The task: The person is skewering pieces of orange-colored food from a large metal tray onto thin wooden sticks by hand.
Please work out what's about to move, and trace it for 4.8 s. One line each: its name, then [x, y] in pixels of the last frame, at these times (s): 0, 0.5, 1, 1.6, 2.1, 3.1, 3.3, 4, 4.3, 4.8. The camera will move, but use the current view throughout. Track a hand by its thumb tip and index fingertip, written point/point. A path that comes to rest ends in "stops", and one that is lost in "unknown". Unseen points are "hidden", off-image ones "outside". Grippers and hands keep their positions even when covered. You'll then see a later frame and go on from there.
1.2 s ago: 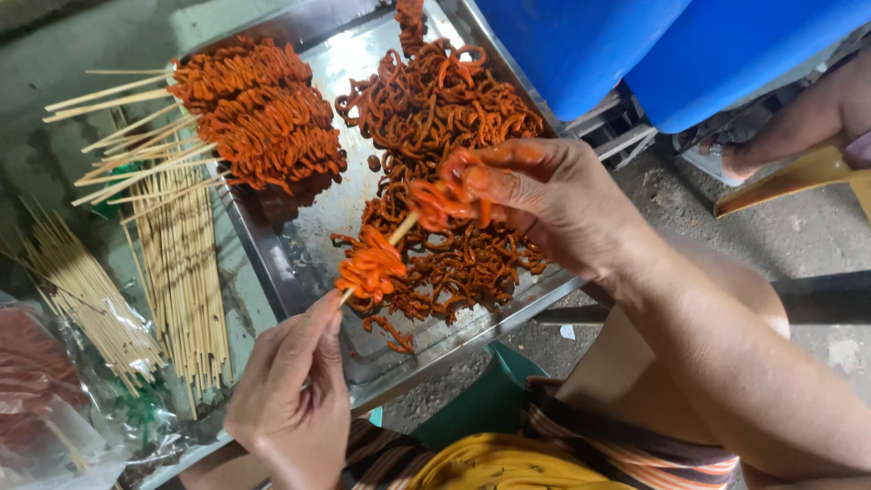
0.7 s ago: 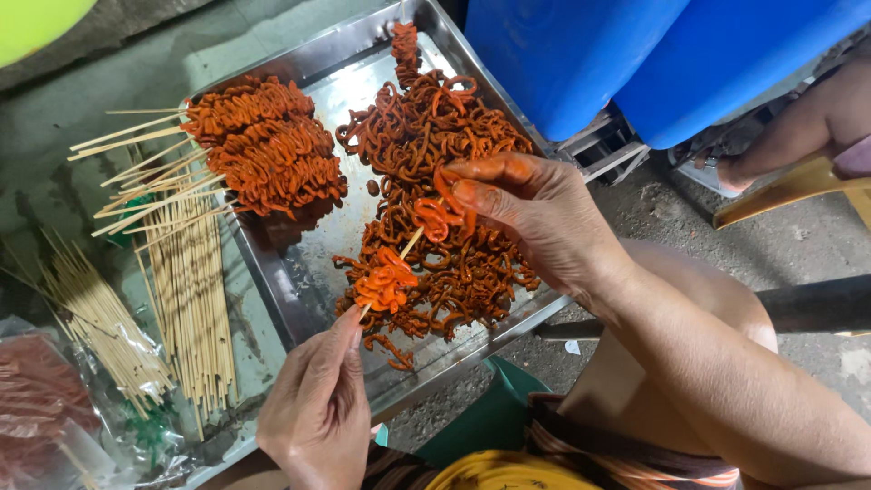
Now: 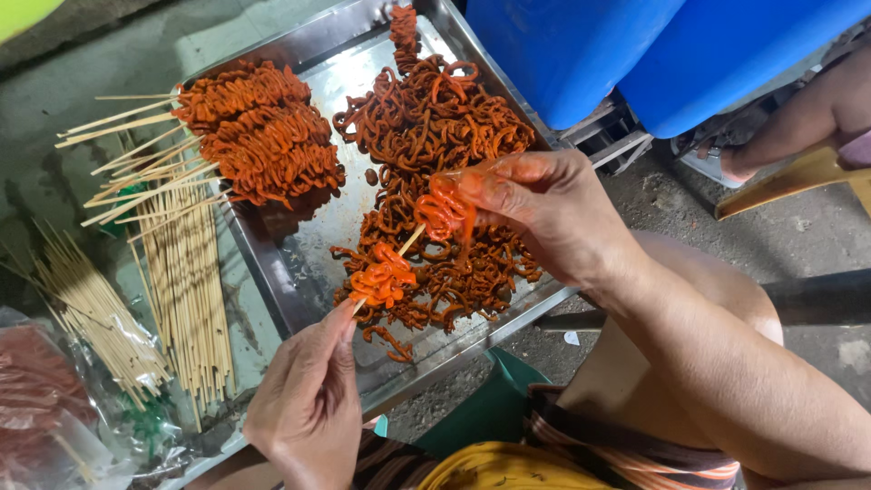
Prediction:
wooden skewer threaded with orange food: [407, 245] [416, 246] [389, 247] [406, 248] [408, 256] [403, 249] stops
right hand: [475, 197]/[463, 181] [460, 208]/[447, 197] [478, 219]/[473, 197] [482, 175]/[474, 152] [483, 185]/[474, 158] [481, 181]/[467, 153] [480, 184]/[465, 157] [482, 173]/[470, 150] [479, 178]/[471, 155] [478, 187]/[473, 158]

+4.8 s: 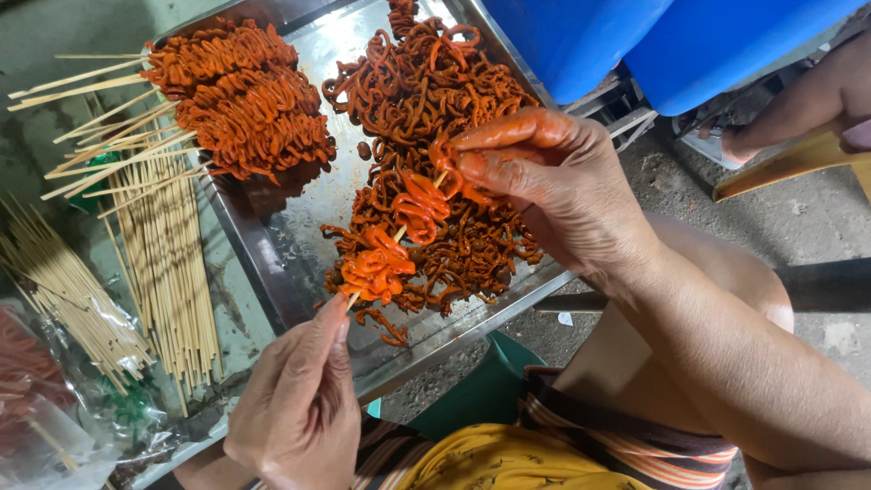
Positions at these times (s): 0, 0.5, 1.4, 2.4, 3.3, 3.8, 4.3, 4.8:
right hand: [484, 167]/[480, 135] [473, 176]/[464, 152] [476, 155]/[461, 134] [469, 174]/[463, 140] [474, 165]/[463, 140] [472, 169]/[465, 145] [476, 169]/[456, 138] [462, 167]/[432, 154]

